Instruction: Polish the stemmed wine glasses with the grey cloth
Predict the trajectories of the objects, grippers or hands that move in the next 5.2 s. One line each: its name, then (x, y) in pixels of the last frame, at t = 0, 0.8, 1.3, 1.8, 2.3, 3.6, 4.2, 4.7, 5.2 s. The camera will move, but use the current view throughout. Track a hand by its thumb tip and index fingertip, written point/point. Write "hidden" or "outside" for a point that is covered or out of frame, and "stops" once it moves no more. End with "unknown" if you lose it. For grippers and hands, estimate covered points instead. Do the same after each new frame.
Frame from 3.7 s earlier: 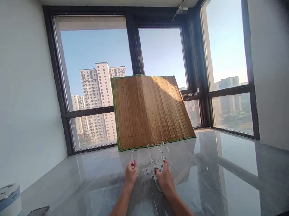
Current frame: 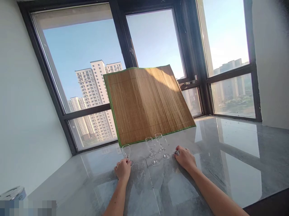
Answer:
grey cloth: (177, 154) (176, 153) (177, 153) (177, 154) (193, 155) stops
clear stemmed wine glass: (153, 154) (153, 154) (155, 159) (129, 165) (127, 164) stops
clear stemmed wine glass: (164, 149) (164, 149) (164, 149) (164, 149) (164, 149) (129, 172) (129, 173) (129, 176) (129, 176)
left hand: (130, 161)/(129, 164) (154, 162)/(152, 156) (156, 166)/(155, 166) (131, 172)/(131, 173) (129, 172)/(131, 168) (125, 172)/(131, 172) (127, 174)/(131, 169) stops
right hand: (177, 153)/(177, 151) (176, 154)/(176, 151) (177, 154)/(176, 151) (177, 154)/(176, 152) (178, 154)/(176, 147) (132, 175)/(130, 178) (132, 178)/(130, 181) (136, 170)/(135, 171) (149, 159)/(148, 160)

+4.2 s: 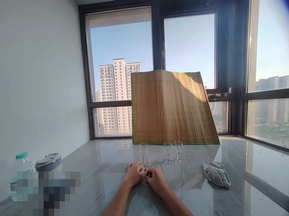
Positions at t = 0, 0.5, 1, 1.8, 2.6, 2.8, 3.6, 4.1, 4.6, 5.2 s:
grey cloth: (217, 175) (217, 175) (217, 175) (217, 175) (217, 175) (217, 175) (217, 175) (197, 168) (182, 168) (177, 160)
clear stemmed wine glass: (145, 171) (145, 174) (145, 174) (145, 174) (145, 174) (145, 174) (145, 173) (151, 170) (165, 160) (165, 164)
clear stemmed wine glass: (168, 152) (168, 152) (166, 152) (153, 151) stops
clear stemmed wine glass: (178, 151) (178, 151) (178, 151) (178, 151) (165, 157) (161, 159) (155, 160) stops
left hand: (142, 171)/(146, 167) (143, 171)/(145, 168) (142, 171)/(146, 168) (142, 171)/(146, 169) (135, 161)/(139, 163) (135, 161)/(138, 169) (147, 174)/(144, 177) (155, 171)/(155, 175) (163, 166)/(164, 171) (160, 170)/(162, 172)
right hand: (148, 177)/(146, 178) (152, 170)/(151, 171) (165, 164)/(163, 164) (167, 163)/(164, 159) unknown

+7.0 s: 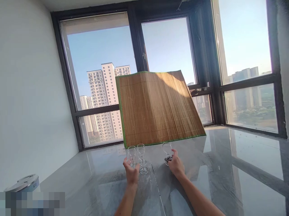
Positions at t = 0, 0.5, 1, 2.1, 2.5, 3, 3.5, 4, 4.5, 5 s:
grey cloth: (169, 159) (171, 156) (166, 163) (160, 167) (161, 168) (163, 168) (160, 162) (157, 164) (163, 164) (161, 163)
clear stemmed wine glass: (132, 164) (131, 164) (134, 164) (144, 167) (145, 166) (146, 166) (149, 164) (151, 166) (155, 170) (154, 169)
left hand: (137, 163)/(128, 157) (132, 163)/(129, 160) (137, 164)/(135, 159) (144, 168)/(144, 160) (145, 168)/(145, 161) (145, 168)/(145, 161) (149, 168)/(146, 158) (151, 174)/(152, 166) (151, 175)/(153, 162) (152, 174)/(153, 161)
right hand: (172, 161)/(172, 150) (173, 159)/(174, 151) (170, 165)/(166, 158) (165, 169)/(158, 156) (163, 170)/(160, 157) (167, 170)/(164, 158) (160, 165)/(161, 149) (159, 167)/(156, 155) (165, 167)/(160, 154) (162, 164)/(160, 149)

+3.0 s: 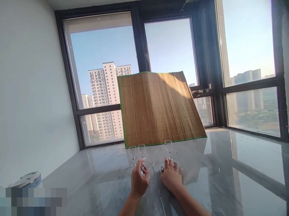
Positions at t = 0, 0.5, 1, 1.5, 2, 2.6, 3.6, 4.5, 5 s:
grey cloth: (163, 169) (161, 162) (158, 164) (163, 165) (162, 164) (162, 162) (161, 170) (158, 171) (158, 172)
clear stemmed wine glass: (146, 166) (150, 164) (152, 167) (155, 171) (154, 170) (153, 169) (153, 164) (151, 162) (149, 165)
left hand: (146, 169)/(146, 161) (150, 169)/(147, 159) (152, 175)/(153, 167) (151, 176)/(153, 163) (153, 174)/(153, 162) (151, 175)/(153, 162) (154, 168)/(151, 160) (155, 169)/(149, 160) (155, 168)/(154, 163)
right hand: (167, 171)/(165, 159) (160, 166)/(162, 150) (160, 167)/(157, 156) (165, 168)/(161, 155) (163, 164)/(161, 150) (165, 164)/(162, 153) (158, 167)/(158, 157) (155, 173)/(153, 163) (156, 175)/(153, 161)

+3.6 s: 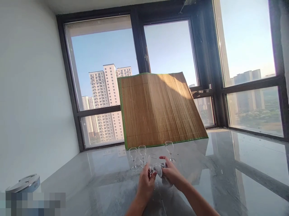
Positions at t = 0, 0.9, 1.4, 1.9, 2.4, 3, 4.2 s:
grey cloth: (162, 172) (159, 173) (159, 174) (156, 174) (169, 166) (179, 167) (182, 167)
clear stemmed wine glass: (153, 166) (152, 164) (150, 167) (147, 167) (162, 157) (174, 158) (175, 160)
left hand: (155, 170)/(151, 162) (156, 171)/(149, 162) (155, 170)/(154, 165) (151, 171)/(149, 165) (143, 164)/(141, 167) (145, 165)/(141, 162) (148, 167)/(144, 163)
right hand: (159, 169)/(159, 158) (155, 175)/(154, 165) (157, 177)/(153, 163) (153, 181)/(150, 164) (166, 168)/(167, 157) (178, 163)/(182, 156) (182, 166)/(185, 158)

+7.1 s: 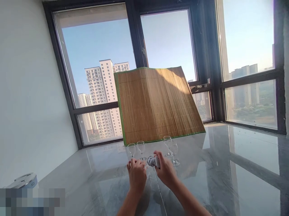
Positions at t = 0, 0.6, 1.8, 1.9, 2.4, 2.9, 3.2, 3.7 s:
grey cloth: (154, 161) (160, 158) (171, 158) (174, 162) (170, 179) (152, 178) (154, 180) (154, 180)
clear stemmed wine glass: (143, 163) (143, 161) (157, 154) (157, 152) (158, 149) stops
left hand: (143, 168)/(146, 165) (145, 165)/(145, 162) (159, 158)/(160, 162) (160, 155)/(161, 158) (145, 158)/(146, 155) (132, 157)/(128, 153) (131, 158)/(128, 155) (134, 160)/(130, 155)
right hand: (158, 165)/(154, 154) (163, 161)/(162, 149) (173, 162)/(172, 148) (176, 166)/(174, 150) (170, 181)/(167, 158) (154, 177)/(152, 176) (159, 181)/(151, 173) (160, 183)/(153, 178)

